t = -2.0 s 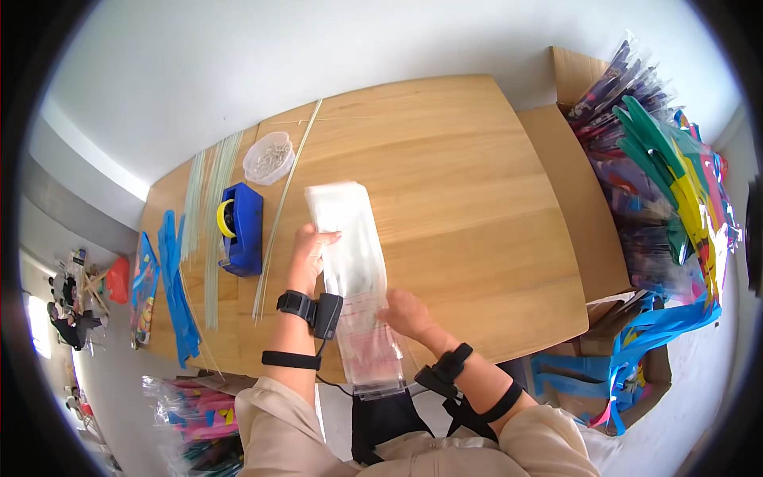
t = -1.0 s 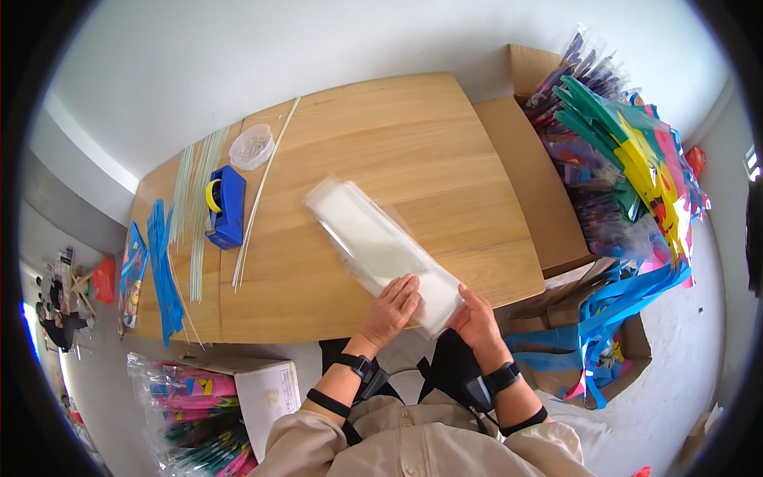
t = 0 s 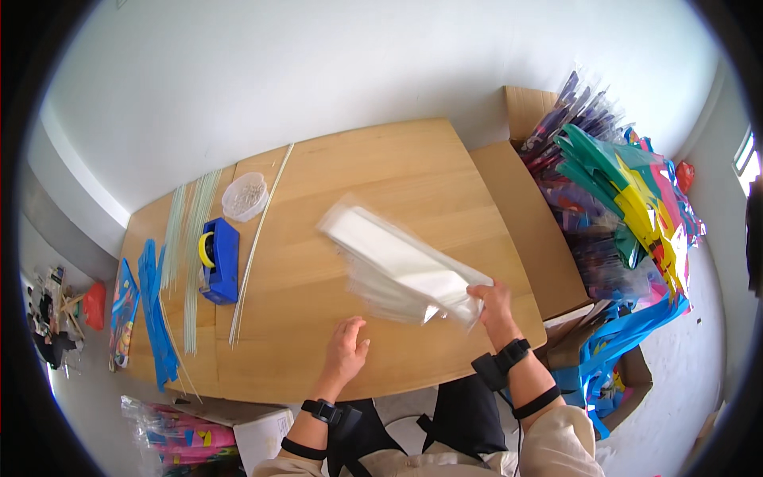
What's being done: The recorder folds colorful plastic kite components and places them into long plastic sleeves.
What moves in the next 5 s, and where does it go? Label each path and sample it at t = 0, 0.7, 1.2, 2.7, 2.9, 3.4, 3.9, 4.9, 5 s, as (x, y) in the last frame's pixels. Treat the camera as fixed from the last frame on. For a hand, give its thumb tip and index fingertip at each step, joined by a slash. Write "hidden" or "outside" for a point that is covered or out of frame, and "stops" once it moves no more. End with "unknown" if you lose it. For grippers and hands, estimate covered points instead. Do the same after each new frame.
stack of clear plastic sleeves: (403, 262) (427, 233) (401, 186) (416, 166) stops
Pikachu kite with blue tails: hidden hidden hidden (628, 199) (655, 190) (665, 196) (611, 294) (390, 261) (393, 277)
left hand: (365, 343)/(363, 324) (428, 239)/(439, 246) (394, 186)/(389, 183) (437, 329)/(435, 316) (423, 355)/(423, 341) (461, 336)/(460, 322) (516, 343)/(545, 323) (296, 313)/(305, 297) (332, 336)/(336, 323)
right hand: (469, 288)/(473, 277) (488, 263)/(489, 256) (481, 247)/(485, 237) (647, 233)/(648, 232) (668, 215)/(669, 218) (677, 221)/(675, 227) (616, 374)/(622, 361) (662, 292)/(659, 278) (671, 295)/(670, 277)

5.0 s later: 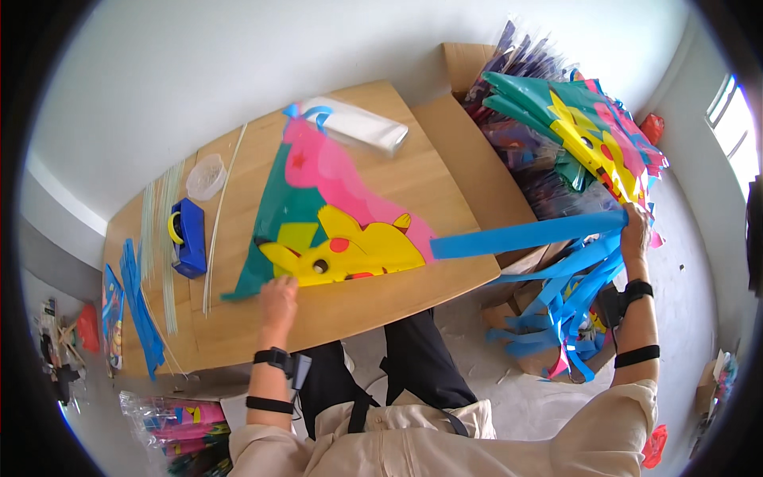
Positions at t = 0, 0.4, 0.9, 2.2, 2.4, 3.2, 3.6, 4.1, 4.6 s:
Pikachu kite with blue tails: (328, 221) (319, 244) (324, 247) (336, 243) (340, 232) (335, 238) (335, 238) (329, 240) (331, 246)
left hand: (287, 291)/(290, 277) (304, 313)/(302, 292) (277, 333)/(256, 311) (429, 235)/(431, 225) (301, 240)/(304, 226) (422, 277)/(412, 259) (397, 280)/(389, 271) (373, 291)/(368, 280) (283, 309)/(275, 307)
right hand: (631, 221)/(626, 203) (447, 279)/(442, 247) unknown

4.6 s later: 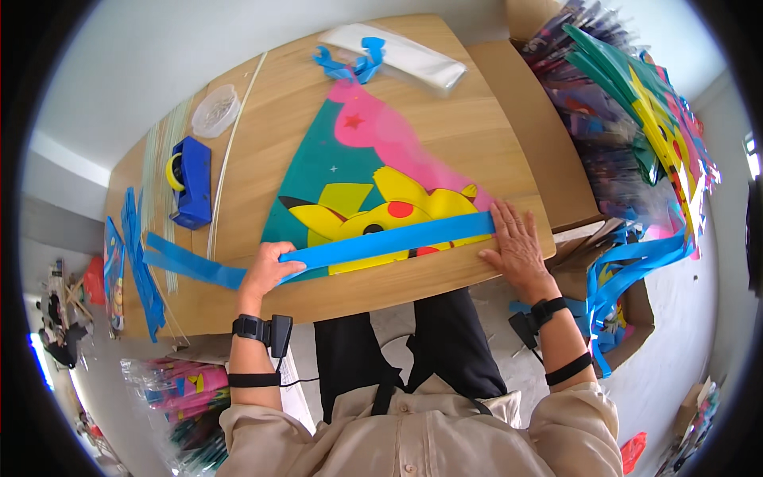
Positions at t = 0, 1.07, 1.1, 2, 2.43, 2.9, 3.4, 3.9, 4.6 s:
Pikachu kite with blue tails: (370, 194) (359, 195) (362, 195) (362, 196) (367, 193) (380, 191) (402, 202) (389, 198) (375, 193)
left hand: (304, 267)/(295, 263) (285, 294)/(275, 280) (273, 298)/(264, 285) (299, 278)/(294, 259) (343, 284)/(320, 252) (341, 285)/(321, 250) (320, 281)/(307, 248) unknown
right hand: (480, 254)/(496, 205) (333, 311)/(331, 262) (333, 311)/(331, 262) (333, 311)/(331, 268) (347, 288)/(353, 242) (481, 215)/(480, 217) (479, 218)/(472, 208) (535, 424)/(540, 424) outside

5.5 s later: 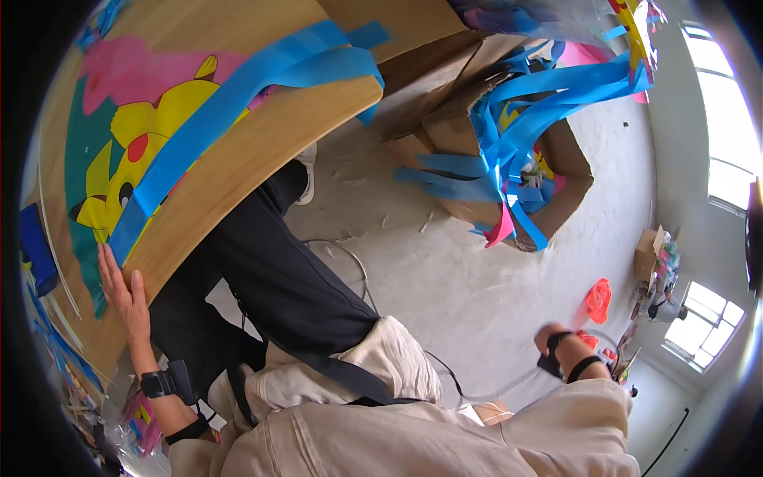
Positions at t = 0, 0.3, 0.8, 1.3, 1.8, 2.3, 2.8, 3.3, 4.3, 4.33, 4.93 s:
left hand: (131, 268)/(106, 243) (134, 273)/(109, 245) (127, 275)/(106, 249) (121, 272)/(103, 247) (121, 270)/(103, 245) (121, 268)/(100, 244) (285, 298)/(295, 251) (401, 357)/(405, 349) (393, 291)/(399, 290) (396, 282)/(400, 286) (374, 339)/(400, 317)
right hand: (542, 355)/(541, 349) (506, 300)/(509, 291) (531, 281)/(530, 269) (584, 257)/(588, 242) (624, 209)/(624, 216) (620, 258)/(620, 262) (657, 265)/(657, 267) (675, 265)/(675, 266) (395, 306)/(386, 310) (399, 302)/(389, 309) (427, 298)/(422, 318)

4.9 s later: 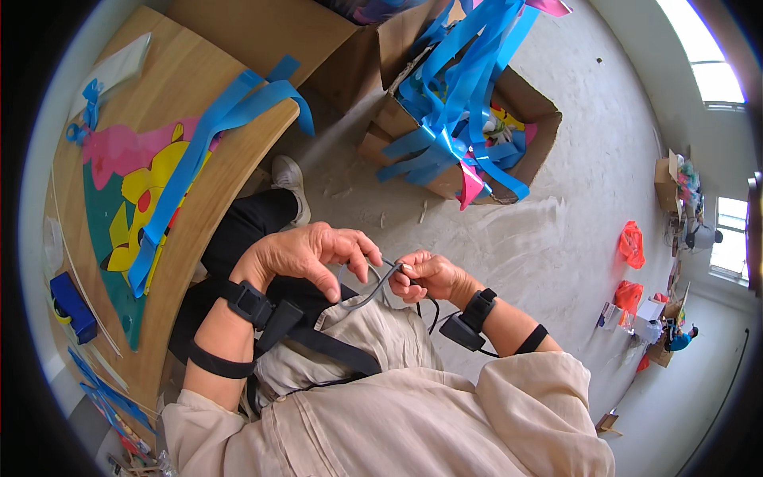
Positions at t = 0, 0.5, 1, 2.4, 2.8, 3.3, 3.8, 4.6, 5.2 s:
Pikachu kite with blue tails: (135, 191) (135, 191) (135, 191) (119, 213) (126, 210) (139, 204) (127, 207) stops
left hand: (342, 298)/(366, 277) (331, 206)/(336, 200) (350, 228)/(352, 214) (161, 300)/(131, 284) (185, 295)/(147, 276) unknown
right hand: (403, 264)/(404, 284) (377, 260)/(368, 238) (401, 117)/(399, 100) (185, 270)/(162, 261) (186, 250)/(163, 236) (223, 147)/(205, 119) (223, 137)/(211, 114) (249, 138)/(244, 124) (224, 114)/(224, 109)

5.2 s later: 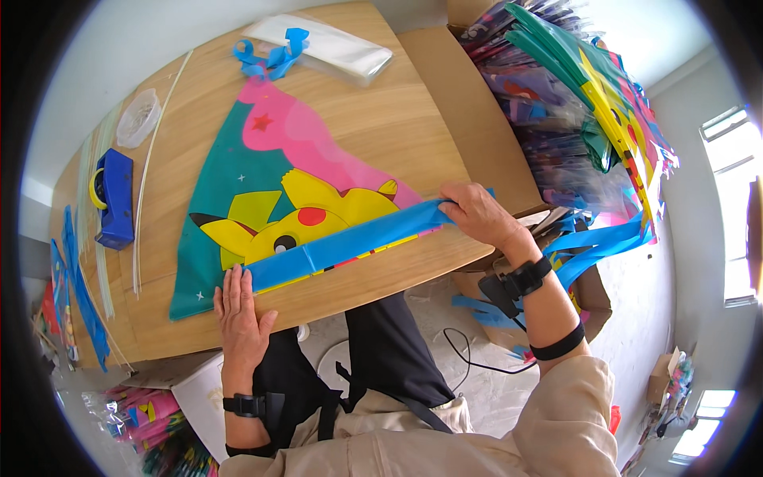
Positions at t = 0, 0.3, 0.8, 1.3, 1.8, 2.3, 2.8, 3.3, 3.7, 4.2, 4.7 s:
Pikachu kite with blue tails: (284, 198) (284, 198) (285, 199) (284, 199) (287, 197) (282, 202) (282, 199) (282, 201) (279, 201) (282, 188) (270, 189)
left hand: (272, 311)/(245, 271) (274, 310)/(245, 271) (274, 303)/(250, 264) (406, 226)/(400, 232) (389, 237)/(405, 216) (295, 248)/(296, 243) (248, 275)/(241, 271) (269, 291)/(261, 268) (256, 287)/(258, 266) (243, 252)/(249, 241) (248, 246)/(246, 241)
right hand: (442, 210)/(442, 205) (428, 213)/(436, 212) (422, 220)/(434, 208) (411, 242)/(423, 225) (405, 226)/(401, 214) (385, 236)/(390, 221) (374, 252)/(363, 227) (386, 242)/(371, 221) (406, 232)/(392, 216) (404, 201)/(409, 188) (324, 264)/(306, 234)

